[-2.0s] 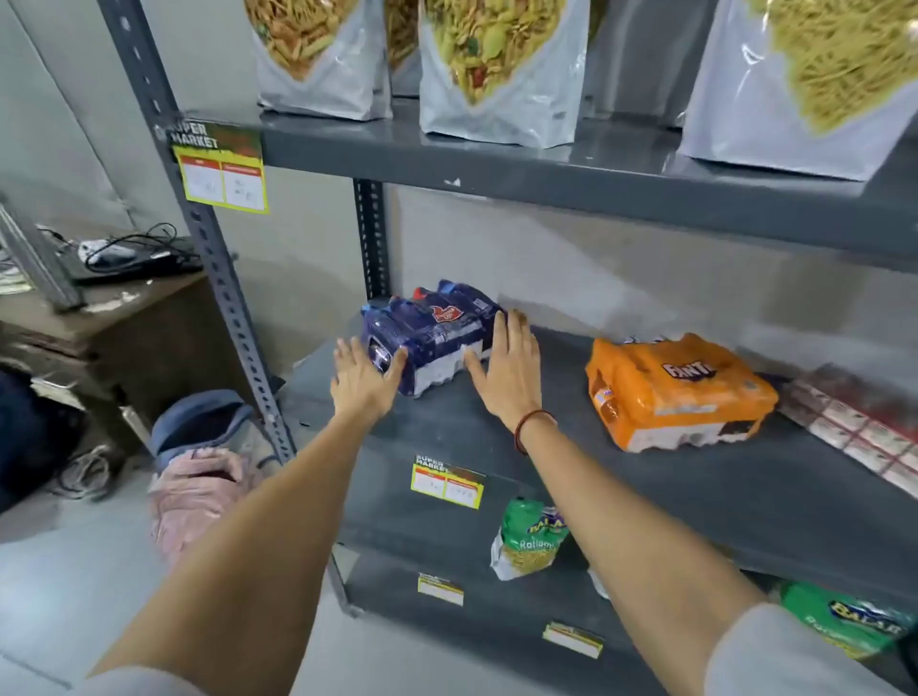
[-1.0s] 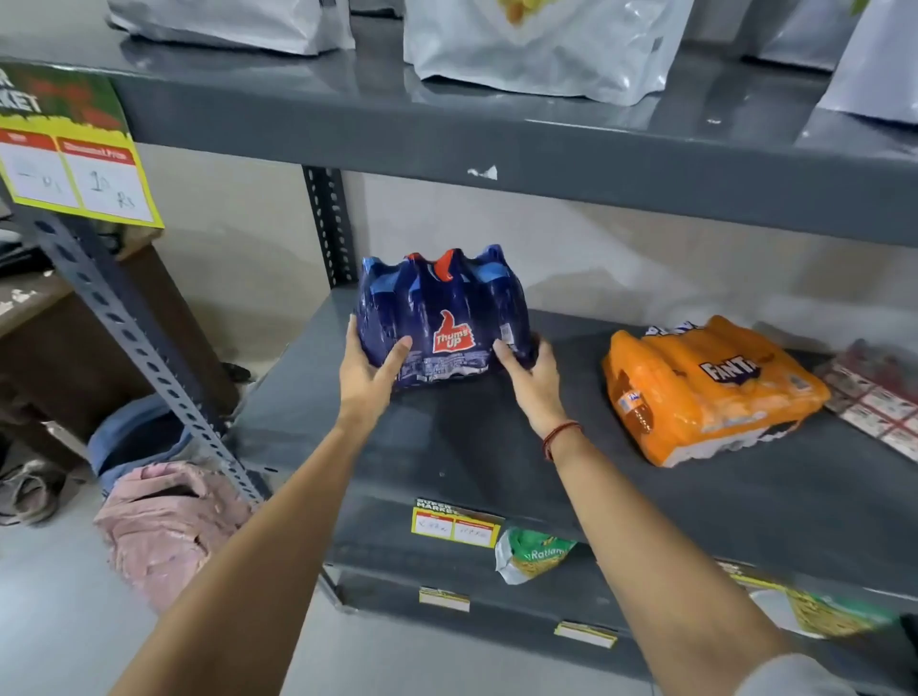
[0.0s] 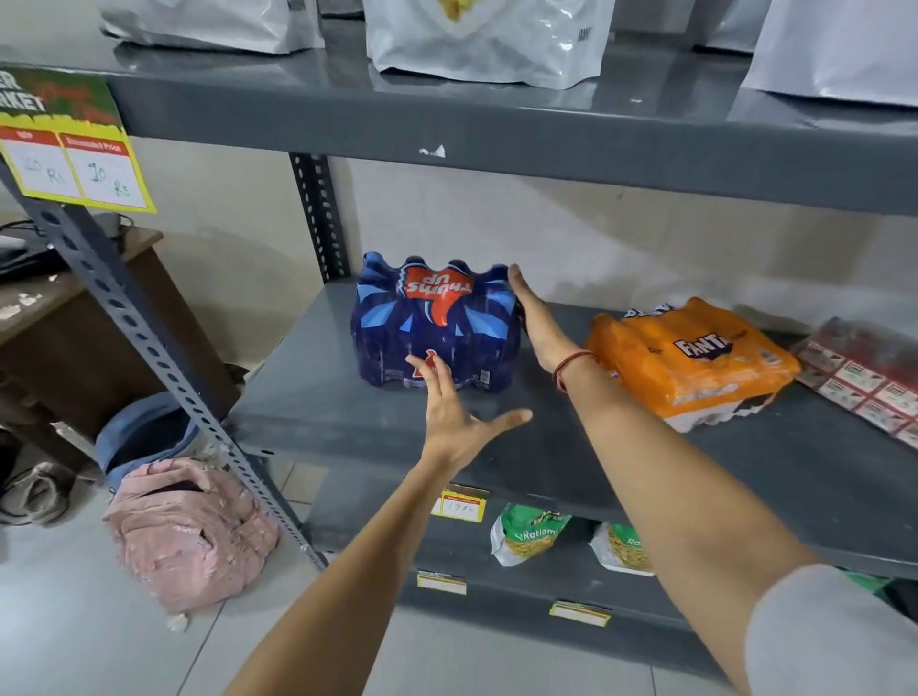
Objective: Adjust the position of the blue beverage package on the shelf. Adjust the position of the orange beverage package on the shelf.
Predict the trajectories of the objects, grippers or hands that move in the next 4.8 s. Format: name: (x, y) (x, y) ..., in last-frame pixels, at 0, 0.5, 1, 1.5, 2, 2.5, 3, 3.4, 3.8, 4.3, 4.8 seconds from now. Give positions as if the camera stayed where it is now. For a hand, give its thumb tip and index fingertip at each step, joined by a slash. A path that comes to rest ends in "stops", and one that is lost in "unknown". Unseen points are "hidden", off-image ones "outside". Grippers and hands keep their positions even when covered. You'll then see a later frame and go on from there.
blue Thums Up bottle pack: (436, 323) (436, 315) (437, 313) (436, 313) (423, 338) (402, 366) (398, 371) stops
orange Fanta bottle pack: (691, 363) (691, 363) (691, 363) (691, 363) (691, 363) (691, 363) (691, 363) (691, 363) (682, 367) (715, 367) (728, 390)
left hand: (531, 413)/(437, 349) (419, 393)/(412, 360) (387, 337)/(362, 325) (382, 338)/(364, 317) (364, 360)/(346, 338) (340, 395)/(328, 371) (331, 412)/(304, 399) (632, 430)/(626, 421) (692, 357)/(611, 341) (703, 399)/(645, 335) (799, 483)/(718, 404)
right hand: (507, 268)/(486, 286) (466, 348)/(469, 339) (494, 307)/(542, 305) (473, 320)/(497, 325) (461, 371)/(494, 352) (446, 411)/(483, 385) (468, 423)/(496, 397) (703, 342)/(707, 346) (742, 333)/(747, 352) (780, 410)/(788, 395) (889, 360)/(817, 350)

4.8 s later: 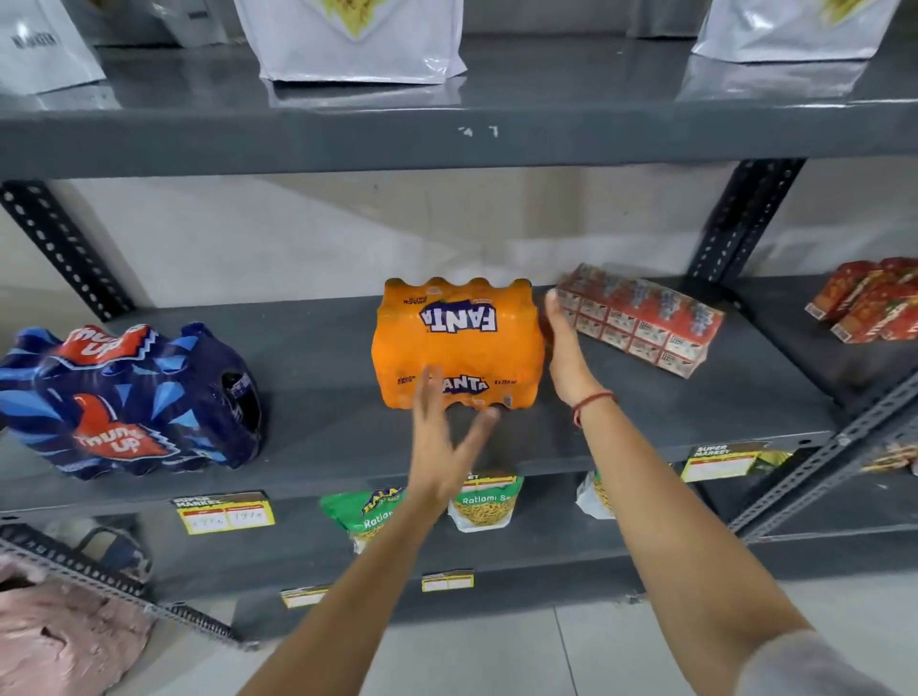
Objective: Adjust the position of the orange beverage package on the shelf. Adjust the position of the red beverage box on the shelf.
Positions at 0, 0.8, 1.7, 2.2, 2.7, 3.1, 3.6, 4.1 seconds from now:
orange Fanta bottle pack: (459, 344) (415, 355) (415, 367) (414, 379) (406, 379) (388, 385) stops
red Maaza juice carton pack: (638, 319) (638, 319) (638, 319) (638, 319) (638, 319) (638, 319) (627, 321) (612, 331)
left hand: (494, 410)/(434, 359) (353, 404)/(351, 375) (362, 410)/(340, 386) (357, 431)/(331, 402) (357, 431)/(323, 408) (608, 408)/(602, 388) (605, 287)/(560, 285) (590, 329)/(554, 326)
right hand: (541, 292)/(516, 295) (439, 398)/(441, 376) (465, 380)/(492, 361) (464, 396)/(497, 371) (474, 399)/(498, 375) (665, 354)/(674, 349) (687, 320)/(689, 346) (692, 356)/(707, 326)

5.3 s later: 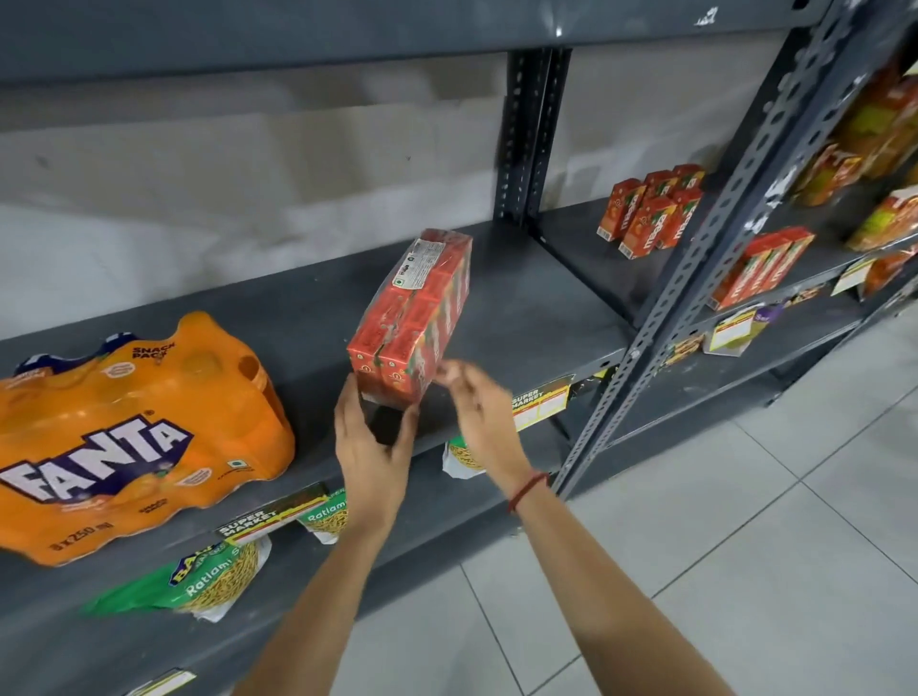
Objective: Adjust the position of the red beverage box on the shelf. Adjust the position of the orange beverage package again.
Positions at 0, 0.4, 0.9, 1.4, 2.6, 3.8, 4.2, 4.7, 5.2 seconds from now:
orange Fanta bottle pack: (132, 438) (132, 438) (132, 438) (132, 438) (132, 438) (132, 438) (143, 429) (178, 420) (224, 407)
red Maaza juice carton pack: (412, 314) (409, 308) (428, 303) (454, 336) (508, 322) (544, 309) stops
left hand: (421, 407)/(365, 371) (414, 372)/(353, 345) (379, 351)/(359, 338) (399, 397)/(371, 373) (460, 387)/(441, 371) (165, 521)/(130, 497) (91, 533)/outside (98, 514)/(38, 491) (155, 492)/(95, 472)
right hand: (449, 370)/(436, 373) (436, 252)/(463, 244) (475, 276)/(503, 267) (522, 332)/(545, 316) (574, 299)/(604, 295) (282, 411)/(320, 375) (215, 439)/(265, 391) (253, 427)/(298, 383) (302, 415)/(341, 372)

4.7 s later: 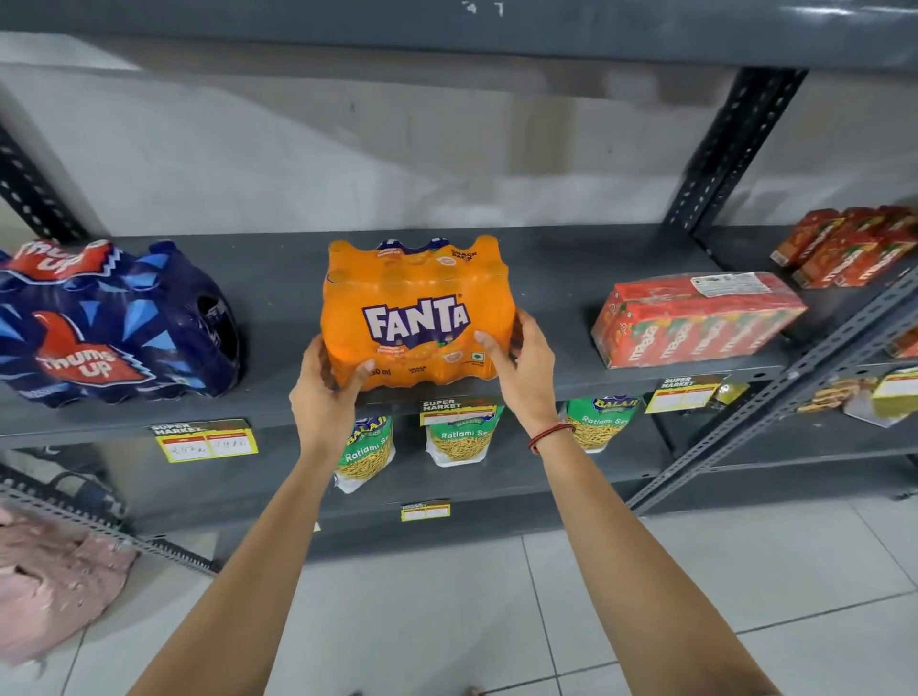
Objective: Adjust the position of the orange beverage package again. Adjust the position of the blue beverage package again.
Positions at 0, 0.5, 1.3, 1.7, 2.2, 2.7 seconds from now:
blue Thums Up bottle pack: (108, 323) (108, 323) (108, 323) (108, 323) (115, 318) (166, 322)
orange Fanta bottle pack: (417, 313) (452, 313) stops
left hand: (370, 358)/(330, 333) (406, 355)/(364, 332) (383, 363)/(360, 342) (152, 366)/(157, 363) outside/(1, 349) (58, 363)/(47, 349)
right hand: (479, 331)/(508, 310) (515, 332)/(542, 310) (516, 328)/(547, 313) (295, 318)/(317, 299) (159, 362)/(204, 329) (210, 359)/(250, 332)

